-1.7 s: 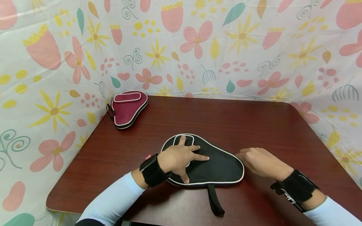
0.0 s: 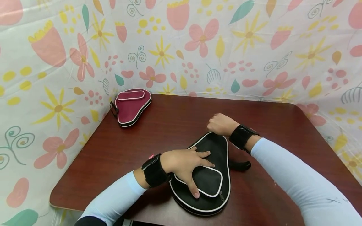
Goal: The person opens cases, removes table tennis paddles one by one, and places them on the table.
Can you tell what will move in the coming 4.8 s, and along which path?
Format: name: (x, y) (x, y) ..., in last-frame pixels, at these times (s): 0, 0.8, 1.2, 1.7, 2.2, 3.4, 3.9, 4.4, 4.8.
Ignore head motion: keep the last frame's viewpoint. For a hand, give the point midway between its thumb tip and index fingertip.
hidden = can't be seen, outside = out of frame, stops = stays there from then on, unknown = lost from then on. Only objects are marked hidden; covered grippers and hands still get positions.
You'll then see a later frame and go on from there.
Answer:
black paddle case: (205, 175) (205, 174) (205, 174) (205, 174) (205, 174) (200, 167) (200, 168) (202, 165) (217, 162)
right hand: (217, 130) (228, 135) (232, 138) (238, 142) (242, 151) (208, 170) (189, 179) (198, 181) (227, 172)

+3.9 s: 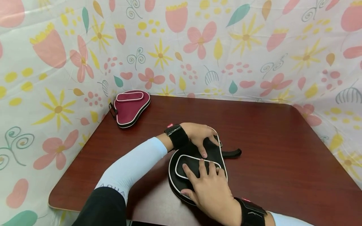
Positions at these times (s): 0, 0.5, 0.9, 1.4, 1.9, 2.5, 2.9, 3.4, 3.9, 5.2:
black paddle case: (199, 168) (201, 164) (215, 161) (213, 156) (213, 156) (209, 150) stops
left hand: (220, 151) (215, 148) (206, 147) (202, 150) (194, 148) (196, 158) (207, 170) (210, 168) (202, 133) (227, 160)
right hand: (188, 178) (196, 180) (225, 171) (229, 159) (232, 146) (226, 137) (217, 131) (215, 128) (222, 132) (220, 131)

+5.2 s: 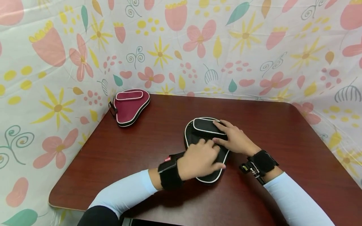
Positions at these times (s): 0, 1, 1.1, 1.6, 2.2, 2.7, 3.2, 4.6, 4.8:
black paddle case: (208, 148) (208, 149) (209, 148) (208, 148) (205, 144) (198, 145) (191, 145) (186, 150) (186, 150)
left hand: (227, 159) (230, 156) (233, 155) (227, 151) (217, 148) (199, 148) (178, 152) (190, 148) (190, 148)
right hand: (220, 130) (232, 122) (237, 121) (237, 137) (219, 142) (215, 141) stops

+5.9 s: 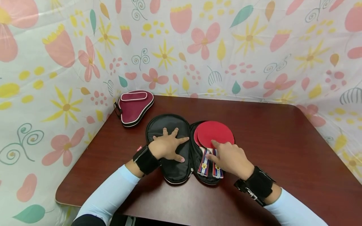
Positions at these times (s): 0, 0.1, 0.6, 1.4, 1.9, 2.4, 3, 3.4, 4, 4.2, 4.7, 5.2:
red table tennis paddle: (216, 141) (215, 141) (219, 142) (255, 120) (285, 106) (297, 111) (295, 115) stops
right hand: (215, 150) (215, 151) (221, 150) (259, 129) (287, 116) (299, 118) (301, 125) (301, 123) (283, 100) (269, 100) (234, 119) (209, 139)

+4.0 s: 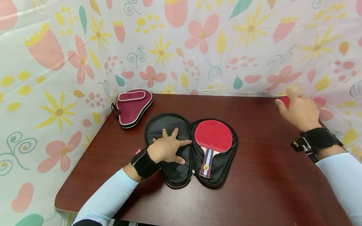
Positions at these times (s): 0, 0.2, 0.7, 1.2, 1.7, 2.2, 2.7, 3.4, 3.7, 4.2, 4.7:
red table tennis paddle: (212, 143) (212, 143) (212, 143) (212, 143) (212, 143) (213, 143) (224, 141) (232, 117) (247, 101) (261, 97) (267, 97)
right hand: (288, 95) (273, 96) (236, 118) (210, 140) (202, 156) (211, 151) (230, 151) (241, 130) (255, 114) (266, 107) (270, 107)

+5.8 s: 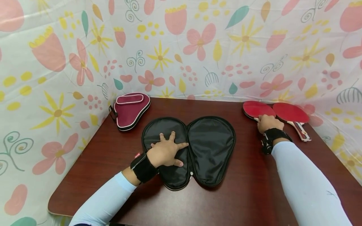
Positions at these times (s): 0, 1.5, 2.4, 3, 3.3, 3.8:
black paddle case: (189, 153) (189, 153) (186, 151) (189, 148) (195, 146) (205, 146)
left hand: (191, 153) (190, 153) (159, 132) (168, 120) (190, 130) (219, 151)
right hand: (264, 121) (218, 149) unknown

